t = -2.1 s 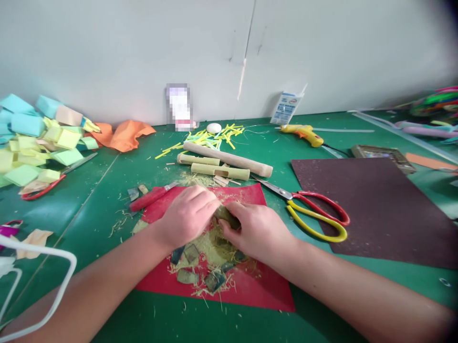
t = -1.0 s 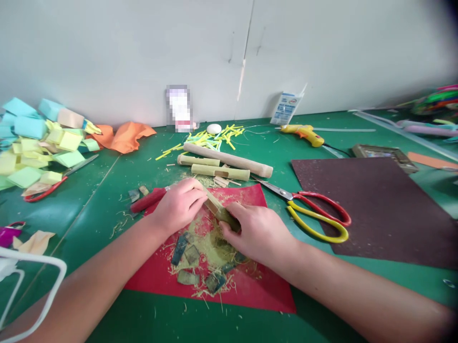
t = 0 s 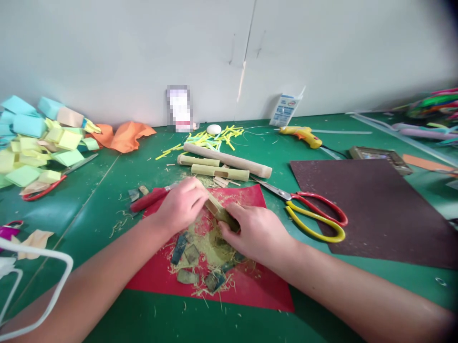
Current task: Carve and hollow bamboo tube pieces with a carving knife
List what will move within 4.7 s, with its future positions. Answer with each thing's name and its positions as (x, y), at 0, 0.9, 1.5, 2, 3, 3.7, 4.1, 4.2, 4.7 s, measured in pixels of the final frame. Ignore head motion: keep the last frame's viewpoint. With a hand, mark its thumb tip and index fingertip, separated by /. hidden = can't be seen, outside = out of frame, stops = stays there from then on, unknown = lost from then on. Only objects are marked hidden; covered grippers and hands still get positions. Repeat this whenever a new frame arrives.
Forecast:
left hand: (204, 191)/(206, 196) (209, 197)/(211, 202) (212, 203)/(214, 209) (212, 202)/(213, 209) (213, 204)/(215, 210) (211, 202)/(214, 207) (203, 190)/(206, 192) (202, 190)/(206, 192) (199, 188)/(203, 188)

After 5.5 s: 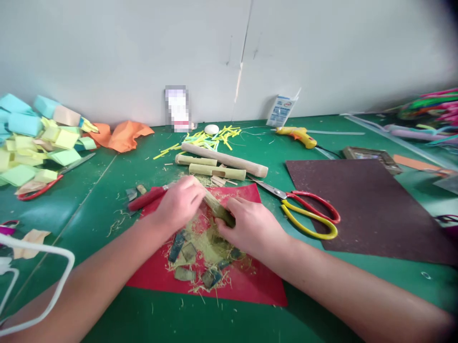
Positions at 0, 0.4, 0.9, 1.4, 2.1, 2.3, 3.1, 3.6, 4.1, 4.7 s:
short bamboo tube with rectangular slot: (215, 206) (222, 213) (216, 205) (216, 205) (220, 213) (220, 214) (216, 210) stops
left hand: (206, 197)/(209, 202) (209, 202)/(212, 207) (206, 200)/(209, 203) (210, 201)/(213, 205) (210, 202)/(214, 206) (211, 203)/(215, 206) (212, 204)/(215, 210) (196, 183)/(198, 186) (196, 187)/(199, 187) (202, 193)/(204, 197)

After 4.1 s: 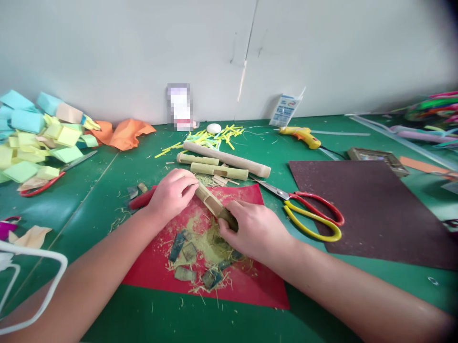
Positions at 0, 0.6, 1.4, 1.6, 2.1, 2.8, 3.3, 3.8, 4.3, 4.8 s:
left hand: (198, 186)/(201, 186) (203, 192)/(206, 196) (204, 194)/(207, 197) (202, 193)/(205, 196) (203, 194)/(207, 198) (202, 192)/(205, 196) (203, 194)/(206, 197) (204, 195)/(207, 199) (204, 192)/(206, 195) (203, 191)/(205, 194)

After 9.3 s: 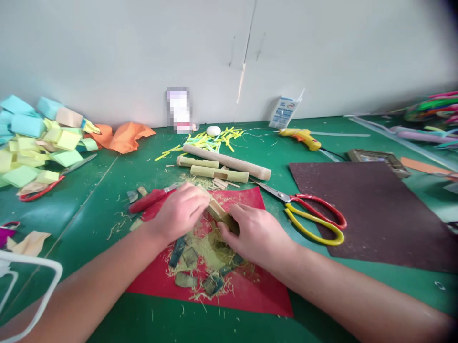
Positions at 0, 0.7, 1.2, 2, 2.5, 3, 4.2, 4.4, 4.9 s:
short bamboo tube with rectangular slot: (218, 210) (216, 209) (217, 208) (225, 212) (228, 210) (227, 215) stops
small dark folded sandpaper piece: hidden hidden hidden (195, 194) (195, 192) (199, 206) (203, 212) (204, 211) (201, 203)
left hand: (204, 197)/(207, 199) (202, 196)/(206, 197) (204, 195)/(208, 198) (196, 194)/(198, 193) (194, 190)/(192, 189) (199, 205)/(198, 203) (203, 208)/(198, 211) (205, 209)/(198, 212) (204, 204)/(200, 204)
right hand: (224, 222)/(234, 226) (224, 222)/(233, 226) (224, 222)/(233, 226) (240, 215)/(234, 212) (235, 217)/(225, 207) (224, 222)/(225, 210) (223, 219)/(229, 213) stops

